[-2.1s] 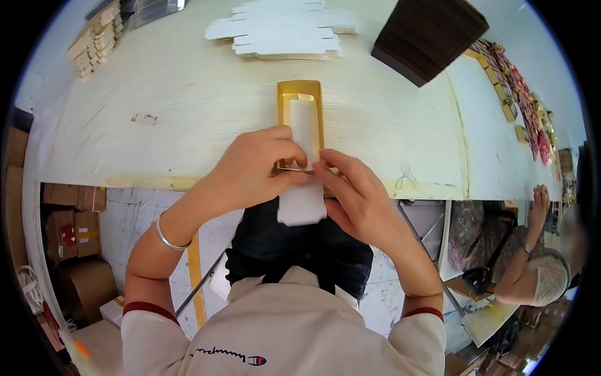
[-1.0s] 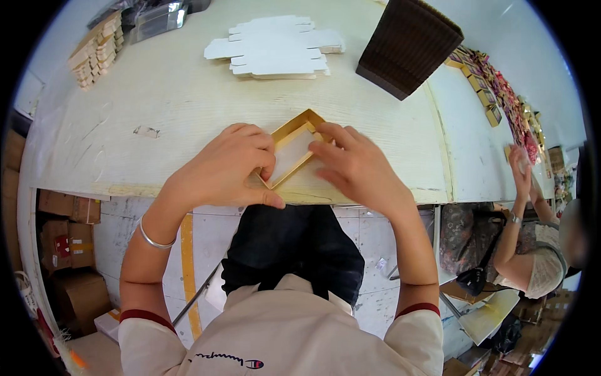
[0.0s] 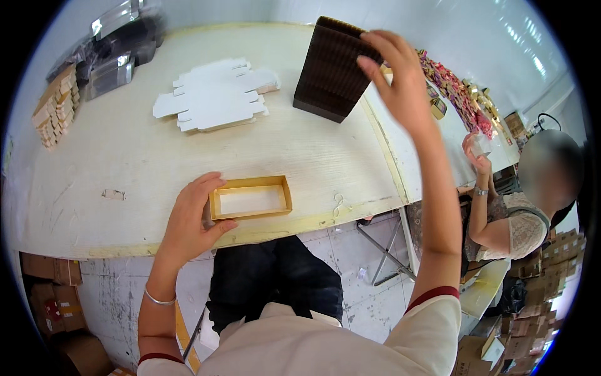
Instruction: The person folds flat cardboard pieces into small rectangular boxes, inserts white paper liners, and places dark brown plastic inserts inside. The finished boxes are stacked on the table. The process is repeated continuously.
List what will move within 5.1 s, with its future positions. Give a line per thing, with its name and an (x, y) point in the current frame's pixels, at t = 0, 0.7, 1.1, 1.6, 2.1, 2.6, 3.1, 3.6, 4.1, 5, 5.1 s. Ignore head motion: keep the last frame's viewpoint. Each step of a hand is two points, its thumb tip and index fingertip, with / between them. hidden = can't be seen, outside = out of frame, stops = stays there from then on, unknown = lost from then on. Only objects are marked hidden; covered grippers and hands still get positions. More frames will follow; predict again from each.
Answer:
gold cardboard box: (251, 197) (253, 196) (256, 196) (266, 205) (271, 217) (264, 222) (262, 219) (339, 187) (437, 132) stops
dark brown plastic insert: hidden (361, 32) (368, 7) (305, 200) (272, 206) (264, 214) (262, 213) (339, 177) (442, 129) stops
gold cardboard box: hidden hidden hidden hidden hidden hidden hidden hidden (209, 97) (210, 96) (215, 143)
left hand: (236, 224)/(223, 188) (236, 224)/(222, 183) (237, 223)/(224, 182) (252, 231)/(244, 176) (250, 237)/(248, 183) (261, 242)/(254, 180) (262, 240)/(260, 183) (262, 276)/(244, 207) unknown
right hand: (361, 65)/(364, 47) (369, 46)/(374, 51) (387, 17)/(391, 17) (301, 169)/(308, 185) (314, 222)/(300, 200) (298, 231)/(297, 214) (283, 244)/(277, 217) (357, 213)/(355, 179) (312, 160)/(305, 133) (257, 104)/(259, 99) (273, 162)/(272, 155)

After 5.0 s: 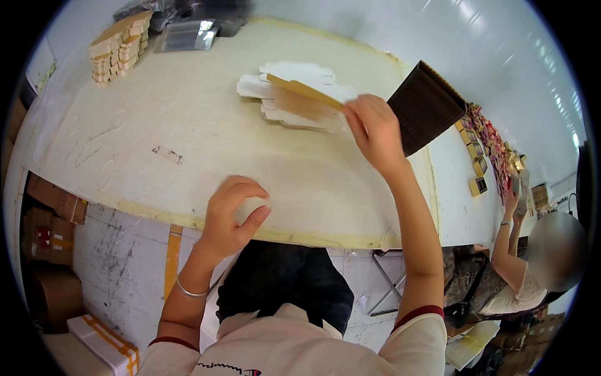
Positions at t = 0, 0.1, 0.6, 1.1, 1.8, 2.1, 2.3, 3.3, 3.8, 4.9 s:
gold cardboard box: (308, 96) (309, 143) (313, 209) (317, 206) (312, 213) (310, 215) (315, 215) (320, 218) (319, 212) (322, 211)
left hand: (271, 213)/(264, 201) (279, 220)/(266, 195) (301, 237)/(303, 229) (305, 227)/(298, 213) (299, 195)/(305, 193) (303, 198)/(305, 200) (306, 214)/(309, 204) (301, 257)/(317, 235) (315, 245)/(307, 239) (295, 241)/(297, 231)
right hand: (347, 119)/(350, 115) (352, 178)/(355, 172) (327, 253)/(331, 238) (322, 225)/(322, 219) (321, 236)/(325, 230) (315, 250)/(322, 241) (314, 241)/(318, 230) (324, 249)/(332, 243) (331, 263)/(327, 242) (333, 242)/(332, 226)

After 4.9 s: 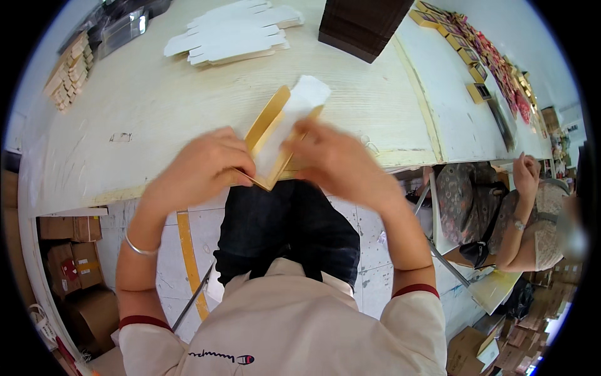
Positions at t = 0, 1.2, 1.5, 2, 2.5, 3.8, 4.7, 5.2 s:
gold cardboard box: (277, 141) (261, 131) (266, 134) (261, 132) (259, 131) (265, 130) (269, 136) (290, 136)
dark brown plastic insert: hidden hidden hidden hidden hidden hidden outside (338, 95)
left hand: (250, 182)/(250, 170) (266, 172)/(265, 169) (268, 180)/(271, 173) (274, 179)/(265, 175) (261, 162)/(259, 141) (242, 160)/(232, 134) (251, 169)/(243, 132) (260, 161)/(263, 102)
right hand: (298, 174)/(289, 154) (288, 180)/(282, 166) (300, 182)/(294, 173) (309, 186)/(287, 171) (278, 165)/(280, 146) (297, 151)/(297, 143) (406, 1)/(409, 3) (368, 67)/(369, 79)

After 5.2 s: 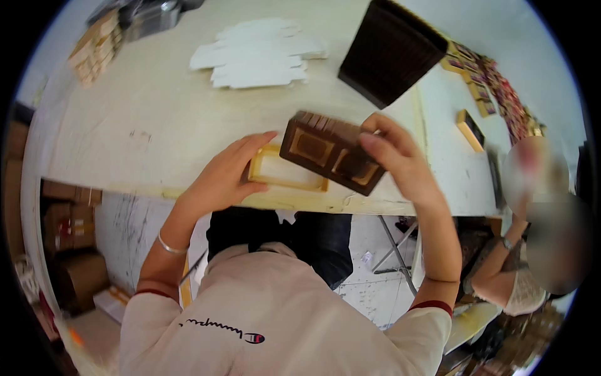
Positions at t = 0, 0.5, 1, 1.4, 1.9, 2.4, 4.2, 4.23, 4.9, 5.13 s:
gold cardboard box: (290, 169) (294, 180) (298, 181) (293, 171) (281, 171) (279, 170) (444, 135) stops
dark brown plastic insert: (333, 153) (297, 169) (299, 172) (295, 164) (283, 165) (281, 163) (450, 134) stops
gold cardboard box: hidden hidden hidden hidden hidden (256, 57) (266, 153) (267, 154) (269, 147) (274, 147)
left hand: (262, 186)/(271, 136) (278, 193)/(280, 143) (275, 192)/(290, 146) (282, 195)/(294, 134) (278, 200)/(297, 134) (281, 176)/(293, 140) (263, 199)/(260, 191) (264, 193)/(259, 185) (261, 189)/(262, 176) (260, 163)/(262, 153)
right hand: (364, 134)/(364, 141) (315, 183)/(313, 146) (317, 199)/(310, 162) (321, 194)/(312, 169) (323, 194)/(307, 175) (284, 222)/(293, 174) (309, 243)/(303, 222) (302, 224)/(297, 202) (295, 191)/(288, 174) (290, 175)/(286, 161)

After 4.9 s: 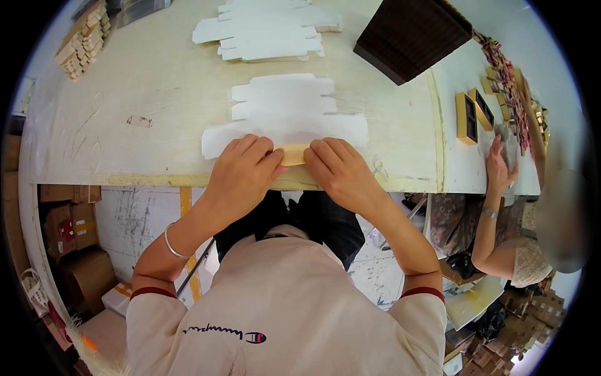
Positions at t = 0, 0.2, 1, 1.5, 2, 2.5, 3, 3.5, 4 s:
gold cardboard box: (285, 124) (289, 123) (289, 155) (295, 154) (299, 138) (308, 150) (308, 140) (305, 133) (305, 129)
left hand: (279, 169)/(280, 156) (277, 141)/(279, 131) (278, 129)/(294, 112) (283, 138)/(297, 126) (286, 170)/(287, 137) (276, 204)/(295, 166) (302, 184)/(298, 170) (300, 175)/(307, 156) (298, 164)/(303, 149)
right hand: (316, 171)/(308, 153) (309, 154)/(305, 138) (313, 190)/(309, 176) (292, 192)/(292, 180) (342, 152)/(343, 134) (312, 196)/(316, 180) (313, 190)/(307, 172) (315, 178)/(319, 158) (311, 176)/(314, 165)

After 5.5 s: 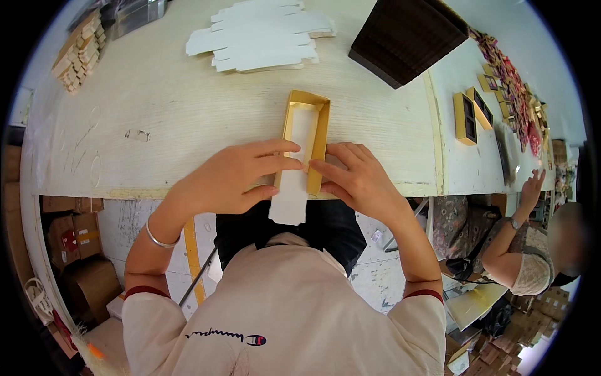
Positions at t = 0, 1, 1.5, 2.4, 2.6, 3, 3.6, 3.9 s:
gold cardboard box: (302, 143) (296, 135) (298, 132) (300, 150) (293, 151) (292, 148) (289, 148) (300, 144)
left hand: (272, 197)/(294, 171) (297, 180)/(294, 175) (296, 164)/(294, 151) (267, 181)/(269, 175) (271, 185)/(270, 175) (266, 166)/(260, 156) (263, 157)/(281, 124) (271, 161)/(287, 113)
right hand: (324, 188)/(314, 165) (330, 202)/(311, 182) (305, 174)/(309, 157) (316, 176)/(315, 161) (319, 185)/(319, 161) (325, 184)/(323, 170) (310, 195)/(313, 190) (323, 185)/(326, 150)

